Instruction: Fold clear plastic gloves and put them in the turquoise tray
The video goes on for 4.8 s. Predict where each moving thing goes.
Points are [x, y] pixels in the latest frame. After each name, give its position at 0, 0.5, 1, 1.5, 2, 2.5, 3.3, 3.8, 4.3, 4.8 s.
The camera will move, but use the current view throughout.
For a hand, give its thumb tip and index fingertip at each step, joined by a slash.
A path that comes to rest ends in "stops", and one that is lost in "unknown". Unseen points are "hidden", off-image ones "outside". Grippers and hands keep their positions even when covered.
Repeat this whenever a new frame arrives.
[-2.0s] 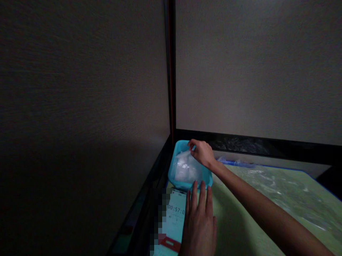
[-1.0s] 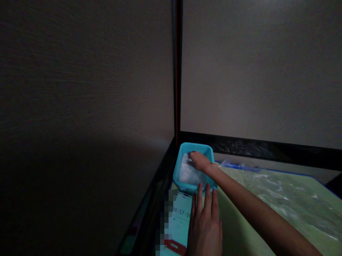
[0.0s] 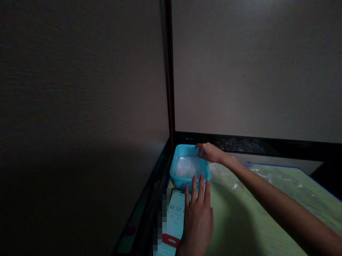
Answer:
clear plastic glove: hidden [266, 185] [270, 187] [257, 207] [257, 229] [264, 232] [245, 228] outside outside outside
left hand: [206, 209]/[210, 181] [211, 203]/[215, 183] [233, 224]/[242, 218] [231, 217]/[225, 191] [244, 214]/[240, 218] [227, 202]/[224, 203] outside outside outside outside
right hand: [198, 155]/[195, 150] [272, 204]/[263, 199] [270, 207]/[262, 191] [275, 249]/[257, 233] [274, 237]/[268, 203] [289, 217]/[293, 224] [278, 238]/[267, 211] [278, 220]/[273, 202] [289, 228]/[283, 227] [282, 241]/[266, 235]

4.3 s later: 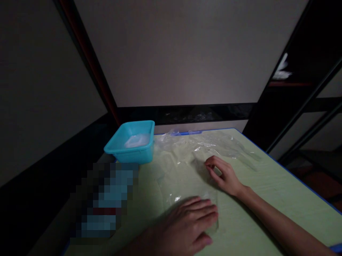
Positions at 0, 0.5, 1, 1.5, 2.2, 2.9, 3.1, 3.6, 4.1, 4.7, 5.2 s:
clear plastic glove: [187, 193] [184, 196] [196, 212] [196, 208] [202, 221] [205, 218] [205, 219] [204, 223] [199, 216] stops
left hand: [214, 246]/[227, 220] [206, 223]/[208, 194] outside/[228, 226] outside/[236, 251] [199, 220]/[202, 189] [186, 221]/[190, 189] [169, 222]/[171, 192] [171, 198]/[173, 187] [176, 191]/[174, 186] [168, 190]/[163, 191] [167, 187]/[161, 188]
right hand: [209, 168]/[205, 169] [202, 179]/[193, 179] [195, 203]/[180, 182] [197, 182]/[191, 171] [198, 181]/[187, 168] [195, 187]/[188, 168] unknown

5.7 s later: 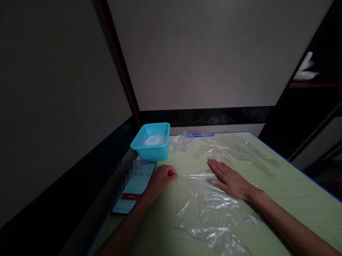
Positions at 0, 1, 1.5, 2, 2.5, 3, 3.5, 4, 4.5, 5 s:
clear plastic glove: [212, 208] [209, 204] [209, 204] [209, 204] [208, 197] [206, 197] [206, 198] [205, 198] [201, 192] [200, 191]
left hand: [177, 176]/[175, 179] [173, 175]/[177, 176] [181, 178]/[188, 170] [198, 193]/[198, 174] [192, 189]/[192, 170] [200, 193]/[203, 176] [200, 200]/[201, 180] [177, 203]/[184, 192] [176, 230]/[182, 205] [174, 210]/[181, 193]
right hand: [212, 183]/[207, 163] [215, 171]/[212, 157] [213, 174]/[207, 162] [209, 186]/[206, 164] [213, 176]/[210, 157] [209, 212]/[199, 172] [219, 241]/[197, 182] outside/[232, 243] [229, 217]/[224, 220] [216, 189]/[211, 186]

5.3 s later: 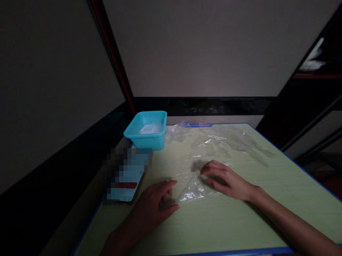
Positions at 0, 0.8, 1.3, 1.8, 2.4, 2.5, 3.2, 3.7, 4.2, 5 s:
left hand: [171, 204]/[176, 184] [169, 193]/[175, 183] [208, 232]/[200, 191] [172, 218]/[169, 188] [173, 218]/[175, 190] [173, 219]/[176, 191] [170, 218]/[172, 189] [171, 217]/[172, 190] [171, 218]/[172, 192] [171, 217]/[174, 193]
right hand: [209, 182]/[200, 178] [207, 205]/[192, 178] [205, 223]/[191, 180] [205, 222]/[191, 179] [211, 235]/[188, 194] [211, 236]/[188, 194] [211, 177]/[199, 172] [214, 170]/[203, 163] [225, 197]/[206, 161] [221, 192]/[219, 195]

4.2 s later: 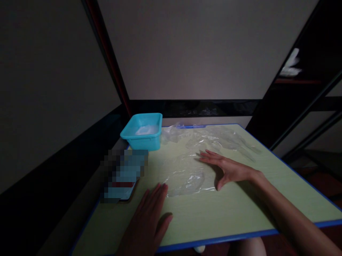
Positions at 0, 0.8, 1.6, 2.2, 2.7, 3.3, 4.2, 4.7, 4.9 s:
clear plastic glove: [192, 176] [192, 175] [194, 176] [195, 181] [194, 184] [193, 180] [194, 185] stops
left hand: [167, 213]/[168, 188] [167, 213]/[170, 190] [167, 213]/[171, 190] [162, 212]/[164, 193] [177, 162]/[181, 158] [177, 163]/[182, 158] [191, 172]/[196, 159] stops
right hand: [217, 191]/[199, 159] [213, 186]/[211, 190] [224, 181]/[234, 193] [229, 183]/[231, 189] [198, 148]/[199, 147] [203, 149]/[203, 150] [207, 166]/[203, 165] [208, 170]/[205, 170] [208, 166]/[205, 165]

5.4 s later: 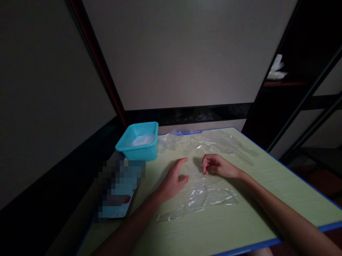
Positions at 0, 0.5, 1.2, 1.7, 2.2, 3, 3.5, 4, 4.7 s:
clear plastic glove: [195, 193] [196, 195] [204, 212] [204, 207] [205, 208] [206, 215] [206, 213] [205, 213] [203, 211]
left hand: [185, 176]/[188, 161] [192, 189]/[198, 184] [187, 186]/[195, 182] [177, 175]/[183, 169] [190, 178]/[196, 181] [183, 170]/[198, 180] [185, 171]/[198, 181] [182, 168]/[196, 178] [185, 171]/[197, 181]
right hand: [211, 171]/[206, 170] [212, 169]/[201, 170] [208, 172]/[196, 170] [211, 162]/[205, 161] [203, 181]/[205, 185] [208, 177]/[212, 187] [206, 182]/[211, 194] outside/[224, 224] outside/[215, 227]

